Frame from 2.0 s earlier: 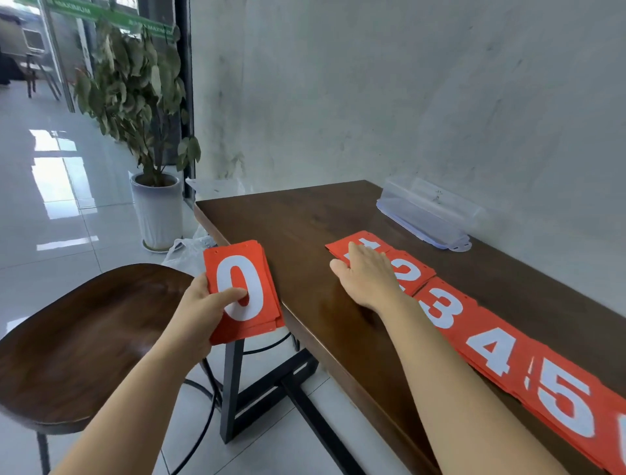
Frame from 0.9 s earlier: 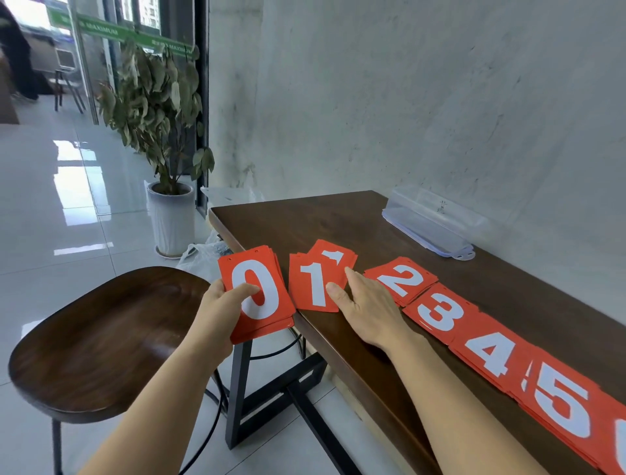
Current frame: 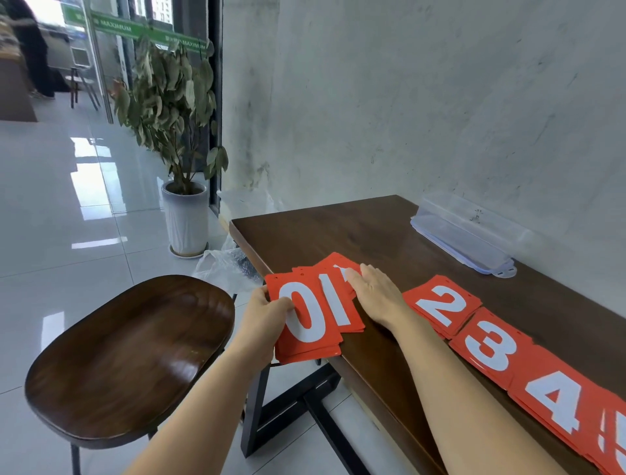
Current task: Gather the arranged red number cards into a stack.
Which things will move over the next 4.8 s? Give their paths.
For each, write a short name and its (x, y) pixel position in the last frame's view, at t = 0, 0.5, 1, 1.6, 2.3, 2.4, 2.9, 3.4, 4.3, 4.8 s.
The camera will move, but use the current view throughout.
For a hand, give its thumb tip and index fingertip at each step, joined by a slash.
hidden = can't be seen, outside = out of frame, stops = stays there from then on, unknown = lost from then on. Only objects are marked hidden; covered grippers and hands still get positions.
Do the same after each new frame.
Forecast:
stack of red number cards with 0 on top: (303, 314) (298, 309) (310, 317) (360, 263) (355, 278) (351, 282) (320, 314) (329, 355) (343, 382) (350, 383)
red number 1 cards: (335, 295) (329, 297) (328, 284) hidden hidden hidden hidden hidden hidden hidden
red number 2 cards: (442, 305) (442, 305) (442, 305) (442, 305) (442, 305) (442, 305) (423, 303) (393, 351) hidden hidden
left hand: (293, 299)/(280, 287) (286, 296)/(275, 286) (296, 300)/(292, 301) (353, 260)/(345, 238) (348, 267)/(345, 252) (337, 270)/(336, 257) (311, 309)/(309, 304) (318, 351)/(317, 344) (339, 365)/(330, 338) (340, 372)/(330, 340)
right hand: (348, 266)/(357, 262) (337, 270)/(328, 267) (324, 298)/(337, 282) (369, 263)/(375, 242) (363, 273)/(368, 258) (378, 274)/(378, 259) (406, 328)/(415, 309) (432, 377)/(428, 339) (375, 409)/(366, 348) (443, 362)/(466, 338)

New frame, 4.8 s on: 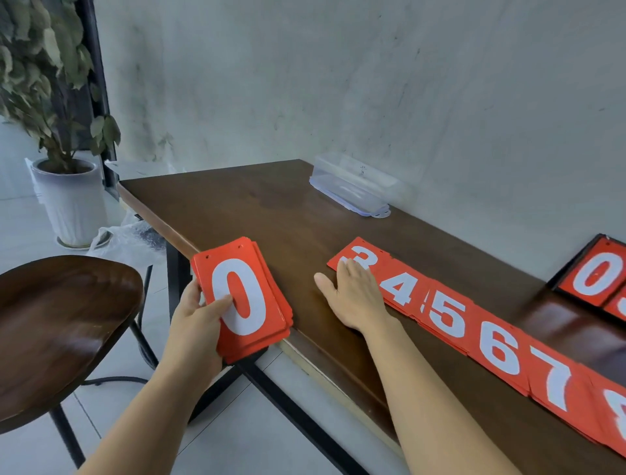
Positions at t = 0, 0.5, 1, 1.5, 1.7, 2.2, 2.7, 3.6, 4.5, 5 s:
stack of red number cards with 0 on top: (241, 298) (233, 303) (254, 304) (269, 314) (276, 322) (290, 337) (285, 362) (318, 357) (329, 356) (334, 371)
red number 3 cards: (359, 259) (317, 293) (319, 300) (304, 302) hidden hidden hidden hidden hidden hidden
red number 4 cards: (400, 287) (400, 287) (400, 287) (400, 287) (400, 287) (400, 286) (367, 307) (360, 344) hidden hidden
red number 5 cards: (446, 313) (446, 313) (446, 313) (446, 313) (446, 313) (446, 313) (446, 313) (446, 313) (423, 310) (412, 374)
left hand: (229, 289)/(222, 268) (221, 299)/(216, 275) (245, 296)/(243, 277) (260, 302)/(251, 279) (262, 313)/(263, 291) (283, 345)/(274, 314) (277, 370)/(261, 344) (311, 351)/(298, 330) (324, 347)/(309, 330) (325, 361)/(314, 344)
right hand: (319, 274)/(340, 258) (298, 343)/(299, 301) (315, 335)/(346, 288) (283, 377)/(313, 288) (283, 384)/(298, 292) (366, 305)/(390, 274) (355, 373)/(353, 308) (372, 383)/(374, 327) (405, 342)/(414, 310) outside/(418, 384)

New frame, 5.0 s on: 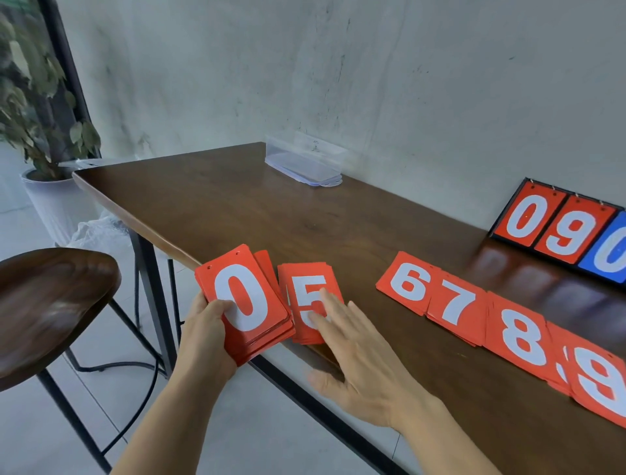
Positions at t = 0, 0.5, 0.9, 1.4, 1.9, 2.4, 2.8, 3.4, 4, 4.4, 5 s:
stack of red number cards with 0 on top: (244, 303) (256, 313) (253, 328) (283, 310) (289, 333) (309, 361) (316, 362) (333, 374) (339, 380) (355, 386) (367, 407)
red number 6 cards: (410, 281) (410, 281) (410, 281) (409, 280) (379, 326) (385, 357) (364, 355) hidden hidden hidden hidden
red number 7 cards: (458, 304) (458, 304) (458, 304) (458, 304) (458, 304) (458, 304) (458, 304) (455, 303) (429, 350) (437, 380) hidden
left hand: (232, 293)/(227, 283) (242, 302)/(235, 286) (244, 316)/(235, 300) (272, 304)/(267, 284) (281, 329)/(275, 305) (297, 356)/(295, 324) (304, 353)/(294, 319) (321, 370)/(306, 334) (330, 378)/(309, 341) (345, 379)/(322, 346) (344, 391)/(323, 353)
right hand: (299, 366)/(304, 302) (285, 376)/(321, 281) (252, 402)/(276, 300) (382, 297)/(402, 273) (359, 401)/(369, 329) (392, 445)/(423, 347) (347, 443)/(372, 336) (428, 347)/(453, 306) (427, 463)/(430, 369) outside/(494, 369) outside/(403, 371)

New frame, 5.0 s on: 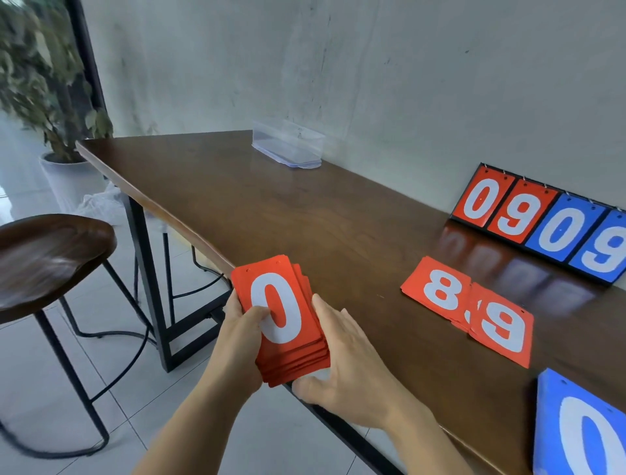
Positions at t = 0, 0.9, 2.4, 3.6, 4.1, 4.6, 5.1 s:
stack of red number cards with 0 on top: (280, 316) (284, 297) (305, 313) (308, 327) (337, 327) (395, 268) (402, 267)
red number 8 cards: (440, 289) (374, 306) hidden hidden hidden hidden hidden
red number 9 cards: (501, 325) (501, 325) (490, 319) (356, 318) hidden hidden hidden
left hand: (267, 308)/(257, 282) (273, 288)/(266, 266) (292, 306)/(291, 277) (295, 319)/(286, 289) (329, 328)/(318, 273) (389, 269)/(389, 225) (390, 269)/(394, 235)
right hand: (289, 377)/(309, 288) (327, 365)/(359, 303) (422, 305)/(466, 304) (373, 321)/(363, 341) (357, 326)/(385, 281) (396, 275)/(419, 254) (404, 280)/(422, 259)

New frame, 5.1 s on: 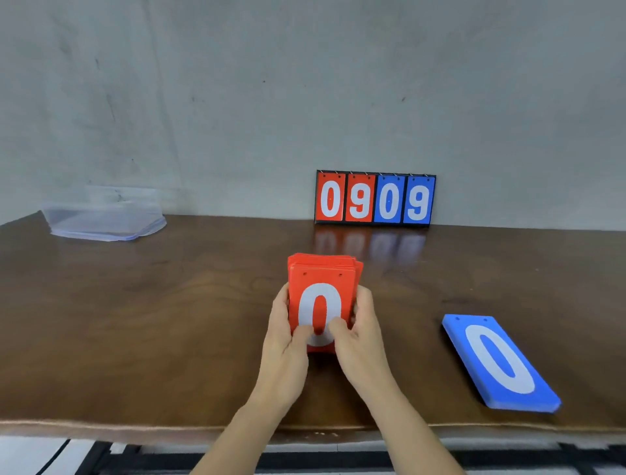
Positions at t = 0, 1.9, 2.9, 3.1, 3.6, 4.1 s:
stack of red number cards with 0 on top: (322, 305) (325, 286) (320, 302) stops
left hand: (314, 313)/(301, 279) (316, 264)/(312, 252) (301, 244)/(306, 241) (296, 240)/(308, 241) (306, 295)/(297, 271) (308, 303)/(299, 277)
right hand: (329, 314)/(334, 288) (330, 273)/(330, 267) (345, 253)/(341, 255) (343, 251)/(335, 258) (332, 296)/(340, 274) (329, 298)/(341, 278)

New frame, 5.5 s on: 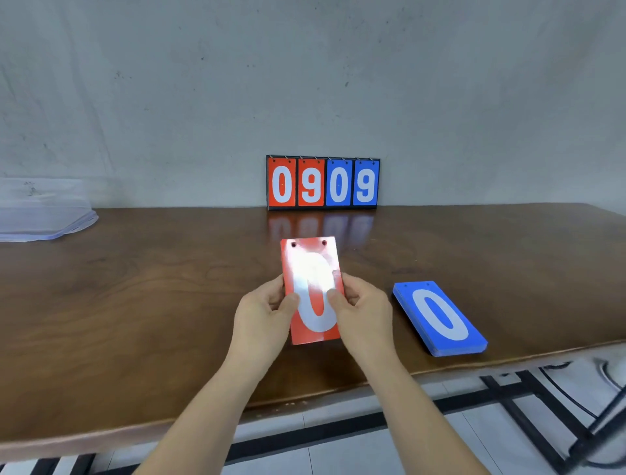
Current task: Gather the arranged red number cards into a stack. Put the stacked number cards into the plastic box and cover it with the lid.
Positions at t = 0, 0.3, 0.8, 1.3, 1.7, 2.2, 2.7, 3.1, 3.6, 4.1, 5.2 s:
stack of red number cards with 0 on top: (313, 290) (338, 314) (341, 318) (347, 319) (353, 309) stops
clear plastic box: (41, 208) (41, 208) (41, 208) (41, 208) (41, 208) (41, 208) (19, 212) (22, 214) (21, 239) (6, 290) (192, 295)
clear lid with blue rim: (45, 226) (45, 226) (45, 226) (45, 226) (45, 226) (45, 226) (12, 231) (10, 230) (11, 261) outside outside
left hand: (297, 291)/(302, 271) (322, 312)/(326, 329) (326, 318)/(320, 334) (287, 311)/(264, 280) (152, 288)/(123, 270) outside outside outside outside outside (120, 353)/(67, 302)
right hand: (329, 287)/(327, 275) (361, 308)/(357, 310) (361, 313)/(366, 318) (354, 307)/(364, 304) (217, 268)/(227, 259) (41, 233)/(62, 226) (18, 239)/(74, 203) (29, 239)/(63, 210) (45, 273)/(84, 230) (57, 336)/(96, 274) (216, 340)/(269, 293)

